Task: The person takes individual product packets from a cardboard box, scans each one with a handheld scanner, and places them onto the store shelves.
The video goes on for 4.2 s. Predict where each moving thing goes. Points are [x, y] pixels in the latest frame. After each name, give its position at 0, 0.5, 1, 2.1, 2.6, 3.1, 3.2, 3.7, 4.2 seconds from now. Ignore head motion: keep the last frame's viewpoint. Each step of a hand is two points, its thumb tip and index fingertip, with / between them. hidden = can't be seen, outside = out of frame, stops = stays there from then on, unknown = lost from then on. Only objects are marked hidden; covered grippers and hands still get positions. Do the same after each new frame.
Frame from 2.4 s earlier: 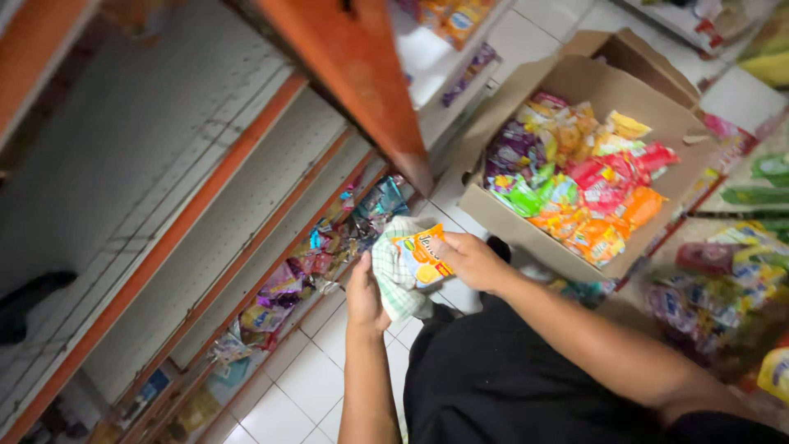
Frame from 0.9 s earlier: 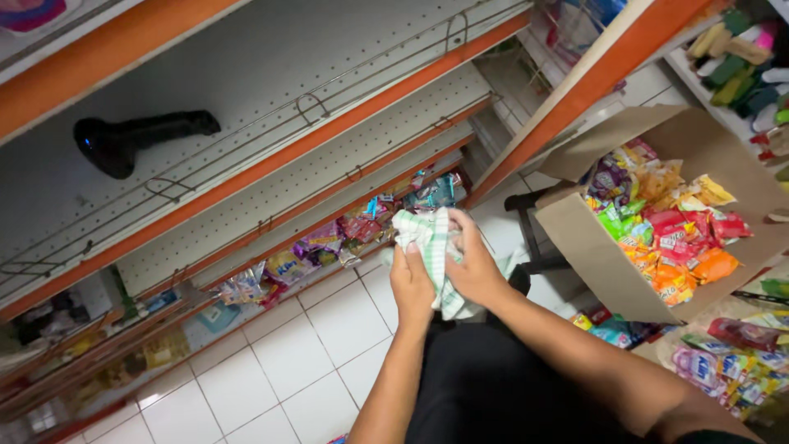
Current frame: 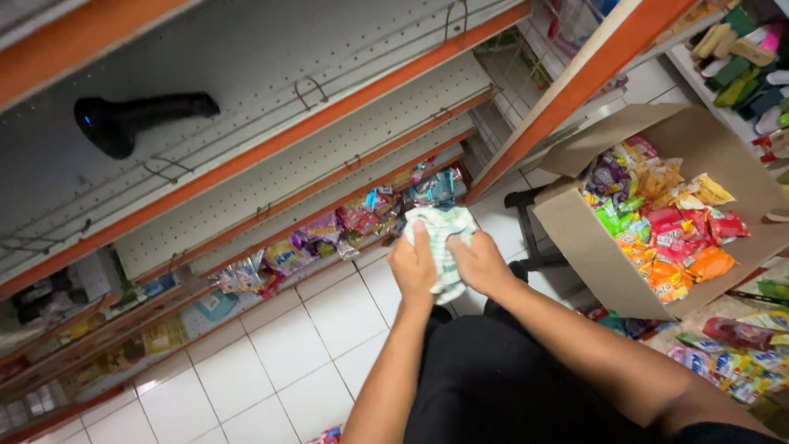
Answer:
green and white checked cloth: [440, 243] [434, 238] [423, 246] [470, 236] [536, 231] [605, 197] [598, 198] [590, 208] [522, 268]
orange Jelita packet: hidden hidden hidden hidden [528, 209] [586, 183] [575, 187] [546, 194] [481, 228]
left hand: [422, 225]/[428, 230] [421, 233]/[423, 233] [407, 235]/[410, 236] [474, 253]/[470, 235] [533, 237]/[527, 223] [593, 209]/[570, 181] [580, 195]/[571, 185] [524, 198]/[528, 191] [453, 236]/[472, 229]
right hand: [449, 242]/[441, 239] [447, 240]/[439, 241] [437, 242]/[436, 244] [480, 227]/[468, 211] [551, 205]/[531, 204] [607, 190]/[593, 183] [605, 199]/[591, 189] [607, 183]/[614, 159] [525, 218]/[514, 213]

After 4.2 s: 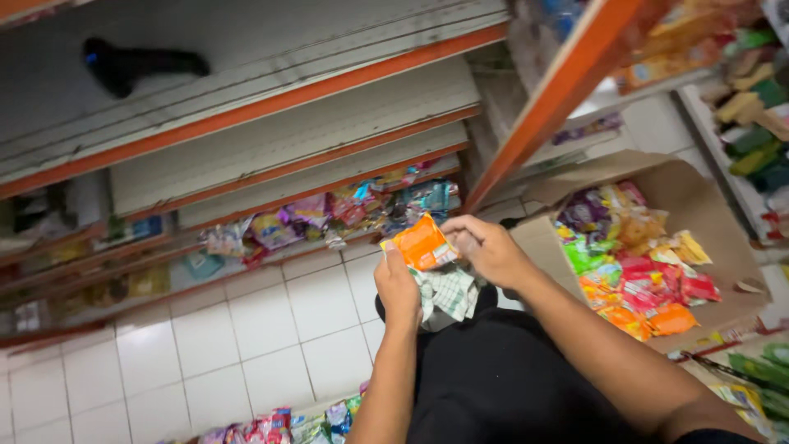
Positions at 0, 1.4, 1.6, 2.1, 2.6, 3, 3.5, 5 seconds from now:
green and white checked cloth: [446, 291] [173, 322] [176, 316] [174, 284] [181, 279] [196, 310] [224, 333] [337, 232]
black handheld barcode scanner: [133, 64] [140, 39] [116, 47] [219, 257] [226, 240] [140, 51] [196, 40] [157, 31]
orange Jelita packet: [420, 244] [124, 306] [127, 298] [131, 263] [133, 254] [147, 289] [183, 315] outside
left hand: [390, 245]/[413, 243] [86, 334]/[124, 319] [89, 328]/[126, 314] [93, 287]/[126, 275] [97, 279]/[130, 270] [111, 311]/[141, 291] [150, 332]/[177, 310] [335, 185]/[352, 181]
right hand: [457, 243]/[450, 237] [160, 56]/[156, 26] [156, 79]/[132, 38] [210, 288]/[205, 268] [209, 277]/[207, 258] [133, 89]/[132, 60] [186, 56]/[182, 37] [408, 11]/outside

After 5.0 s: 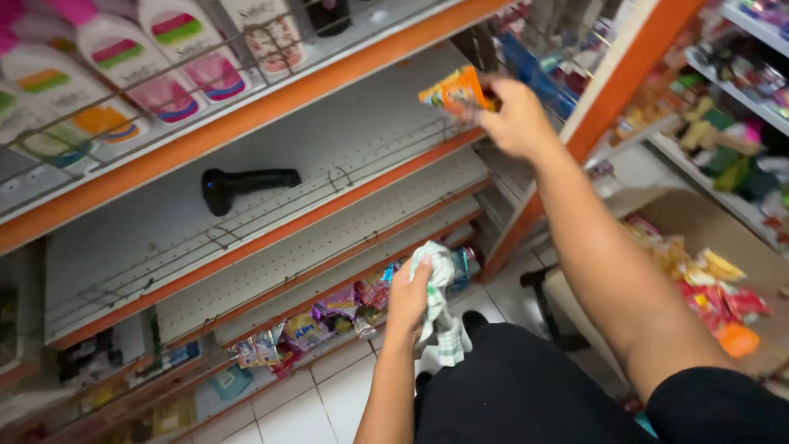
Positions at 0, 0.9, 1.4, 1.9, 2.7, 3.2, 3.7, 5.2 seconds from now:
green and white checked cloth: [438, 300] [485, 139] [482, 134] [467, 163] [627, 319] [610, 332] [573, 304] [618, 299]
orange Jelita packet: [455, 92] [431, 44] hidden hidden hidden hidden hidden hidden
orange Jelita packet: hidden hidden hidden hidden hidden hidden [657, 337] [581, 288]
left hand: [428, 257]/[438, 252] [464, 94]/[451, 78] [462, 86]/[450, 74] [441, 115]/[440, 111] [554, 297]/[592, 305] [579, 295]/[580, 308] [565, 328]/[552, 333] [585, 279]/[580, 270]
right hand: [467, 113]/[473, 88] [439, 29]/outside [430, 19]/outside [439, 100]/[433, 84] [660, 270]/[650, 271] [685, 334]/[686, 334] [664, 346]/[672, 334] [623, 278]/[608, 279]

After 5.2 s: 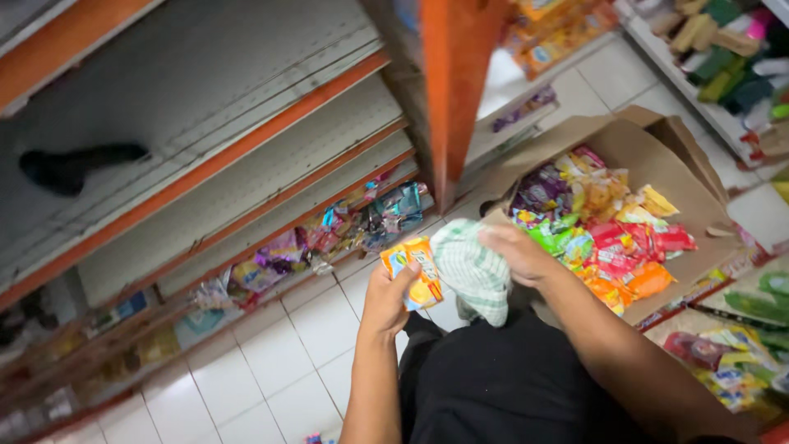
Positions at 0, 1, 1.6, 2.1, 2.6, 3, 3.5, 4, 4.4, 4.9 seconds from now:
green and white checked cloth: [472, 268] [403, 251] [416, 261] [389, 269] [399, 267] [409, 264] [397, 308] [378, 240] [392, 282] [402, 264]
orange Jelita packet: [414, 271] [410, 292] [374, 250] [366, 242] [359, 248] [369, 250] [383, 255] [412, 278] [391, 264] [398, 277]
left hand: [416, 264]/[422, 247] [378, 253]/[408, 247] [346, 244]/[375, 221] [355, 238]/[375, 219] [330, 239]/[349, 209] [327, 240]/[358, 208] [350, 237]/[378, 215] [368, 242]/[410, 225] [356, 248]/[400, 226] [365, 246]/[398, 224]
right hand: [480, 245]/[468, 246] [414, 276]/[406, 260] [399, 314]/[387, 292] [391, 318]/[386, 274] [396, 297]/[389, 270] [406, 265]/[407, 268] [400, 305]/[393, 296] [383, 250]/[392, 244] [390, 284]/[399, 274] [386, 248]/[400, 246]

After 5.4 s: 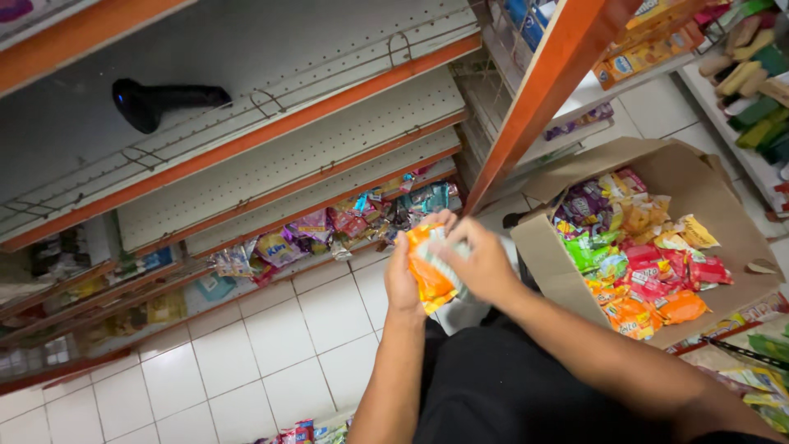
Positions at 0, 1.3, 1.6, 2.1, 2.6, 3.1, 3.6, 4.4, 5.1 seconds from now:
green and white checked cloth: [446, 261] [434, 305] [404, 287] [378, 275] [400, 292] [462, 275] [467, 219] [668, 252] [617, 237]
orange Jelita packet: [430, 268] [372, 264] [329, 263] [327, 272] [355, 276] [421, 259] [471, 244] [458, 245] [379, 258]
left hand: [398, 232]/[434, 214] [327, 241]/[352, 226] [285, 252]/[314, 232] [285, 256]/[316, 236] [328, 253]/[353, 245] [388, 244]/[415, 229] [436, 237]/[456, 209] [411, 221]/[446, 228] [346, 283]/[357, 255]
right hand: [434, 252]/[449, 250] [409, 276]/[413, 283] [372, 269]/[380, 262] [347, 251]/[341, 264] [339, 237]/[348, 239] [464, 208]/[440, 220] [467, 218]/[467, 208] [784, 159]/outside [395, 227]/[400, 248]

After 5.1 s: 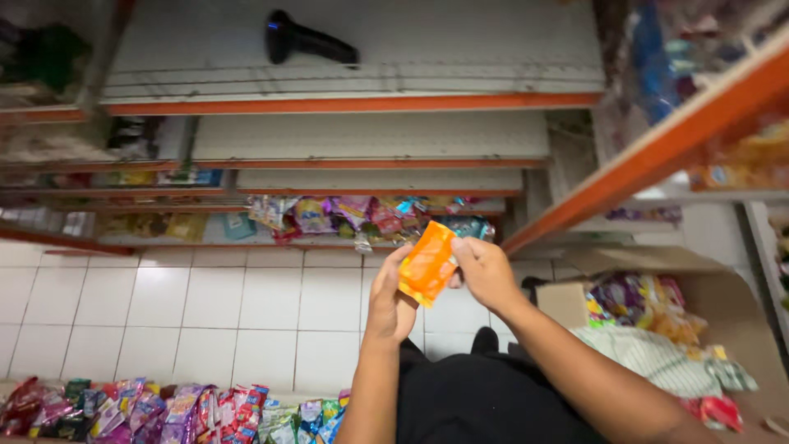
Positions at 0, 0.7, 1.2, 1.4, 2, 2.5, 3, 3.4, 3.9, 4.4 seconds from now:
black handheld barcode scanner: [302, 41] [302, 41] [279, 18] [270, 121] [244, 174] outside [290, 11] [316, 24] stops
orange Jelita packet: [428, 263] [196, 222] [158, 219] [152, 201] [154, 191] [131, 266] [136, 261] [268, 212] [537, 40] hidden
left hand: [392, 270]/[410, 250] [146, 236]/[182, 226] [108, 237]/[144, 224] [117, 211]/[142, 205] [125, 198]/[140, 193] [103, 249]/[128, 230] [105, 234]/[156, 213] [251, 181]/[306, 189] [420, 146]/[451, 163] [443, 166]/[467, 178]
right hand: [455, 243]/[449, 263] [271, 10]/outside [291, 50]/[290, 13] [269, 148]/[271, 129] [233, 200]/[234, 179] [300, 7]/outside [289, 19]/outside [266, 227]/[256, 188] [534, 65]/[554, 49] outside

